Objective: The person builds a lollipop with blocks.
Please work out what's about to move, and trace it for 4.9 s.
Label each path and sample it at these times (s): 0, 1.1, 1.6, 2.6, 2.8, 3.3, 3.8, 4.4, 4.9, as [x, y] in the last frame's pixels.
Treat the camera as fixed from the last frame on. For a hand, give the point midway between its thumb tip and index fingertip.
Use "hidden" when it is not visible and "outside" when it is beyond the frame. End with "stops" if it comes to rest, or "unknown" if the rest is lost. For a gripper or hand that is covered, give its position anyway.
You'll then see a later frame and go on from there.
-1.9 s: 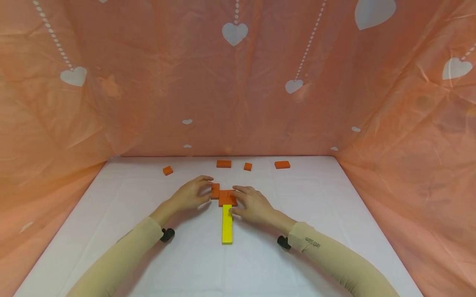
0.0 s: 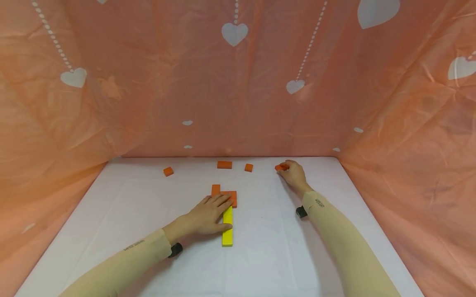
orange rectangular block: [282, 167] [249, 185] [243, 193] stops
right hand: [277, 168] [245, 184] [239, 192] [238, 193] [237, 193] [237, 193] [237, 192] [248, 169] [248, 168]

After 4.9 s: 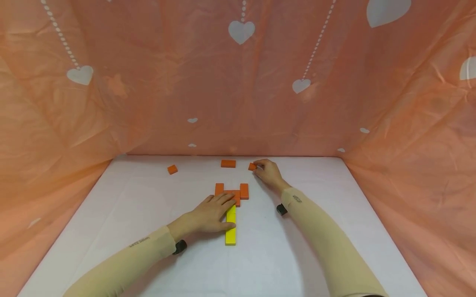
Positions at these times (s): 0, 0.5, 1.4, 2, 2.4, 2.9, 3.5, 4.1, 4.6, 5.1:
small orange square block: [253, 167] [253, 167] [237, 173] [230, 184] stops
right hand: [252, 167] [250, 168] [235, 174] [227, 184] [226, 186] [227, 185] [227, 186] [227, 186] [234, 181] [237, 196]

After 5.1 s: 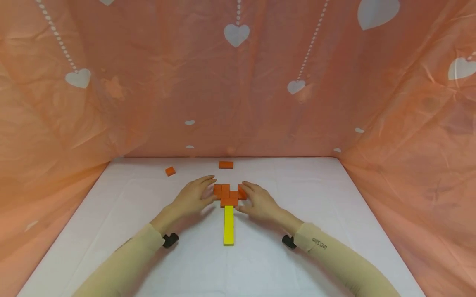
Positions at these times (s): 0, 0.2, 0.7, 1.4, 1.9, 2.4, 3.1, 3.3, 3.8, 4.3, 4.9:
small orange square block: [170, 171] [170, 171] [169, 171] [171, 171] [178, 169] [204, 168] [232, 181] [233, 183] [234, 186] stops
left hand: [213, 189] [197, 178] [170, 169] [169, 170] [177, 169] [202, 169] [230, 182] [232, 185] stops
right hand: [235, 196] [233, 204] [231, 210] stops

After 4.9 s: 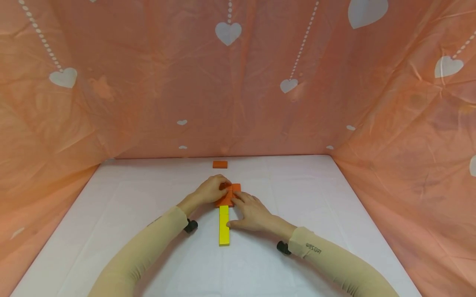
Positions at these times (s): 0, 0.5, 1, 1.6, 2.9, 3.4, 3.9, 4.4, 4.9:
orange rectangular block: [220, 164] [220, 164] [220, 164] [220, 164] [227, 174] [226, 178] stops
left hand: [227, 188] [224, 182] [213, 167] [213, 165] [220, 175] [218, 179] stops

